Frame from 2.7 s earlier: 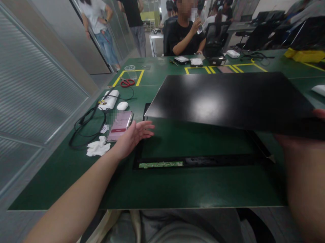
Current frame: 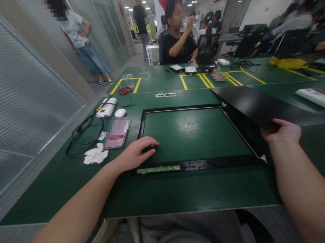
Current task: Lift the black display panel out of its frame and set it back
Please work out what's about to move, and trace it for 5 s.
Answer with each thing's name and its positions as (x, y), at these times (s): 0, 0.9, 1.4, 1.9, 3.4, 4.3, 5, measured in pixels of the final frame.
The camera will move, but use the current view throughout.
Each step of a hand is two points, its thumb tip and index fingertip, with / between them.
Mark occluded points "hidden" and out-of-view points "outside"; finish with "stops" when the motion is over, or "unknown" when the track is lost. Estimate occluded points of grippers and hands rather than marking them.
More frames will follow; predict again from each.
black display panel: (264, 106) (218, 109) (196, 123) (181, 126) (188, 132) stops
left hand: (155, 150)/(160, 147) (132, 123)/(143, 125) (137, 133)/(142, 122) (130, 131)/(132, 120) (144, 139)/(143, 128) (146, 140)/(143, 129) (147, 140)/(143, 129)
right hand: (272, 122)/(280, 117) (280, 115)/(275, 105) (255, 121)/(245, 116) (247, 123)/(243, 116) unknown

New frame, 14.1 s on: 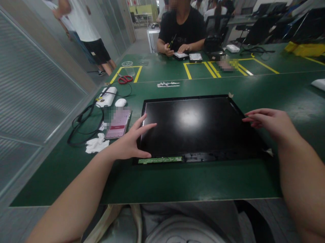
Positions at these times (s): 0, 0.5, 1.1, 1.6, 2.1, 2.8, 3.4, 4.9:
black display panel: (196, 124) (195, 124) (196, 124) (196, 124) (195, 125) (190, 123) stops
left hand: (150, 155)/(155, 125) (150, 154)/(156, 136) (145, 155)/(154, 138) (150, 150)/(153, 131) (143, 131)/(146, 121) (139, 125)/(136, 116) (143, 123)/(141, 114) (143, 125)/(142, 120)

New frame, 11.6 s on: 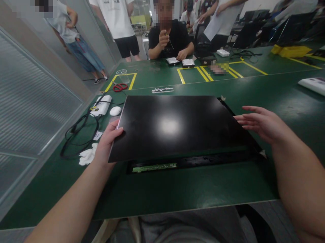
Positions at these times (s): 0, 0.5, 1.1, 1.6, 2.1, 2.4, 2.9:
black display panel: (178, 126) (182, 129) (184, 128) stops
left hand: (126, 128)/(123, 120) (133, 132)/(129, 124) (136, 129)/(133, 124) (135, 129)/(133, 123) (139, 130)/(134, 123) stops
right hand: (240, 116)/(240, 109) (239, 116)/(246, 106) (239, 118)/(244, 108) (237, 119)/(242, 110) (237, 120)/(239, 111) (236, 120)/(237, 113) (237, 121)/(236, 116)

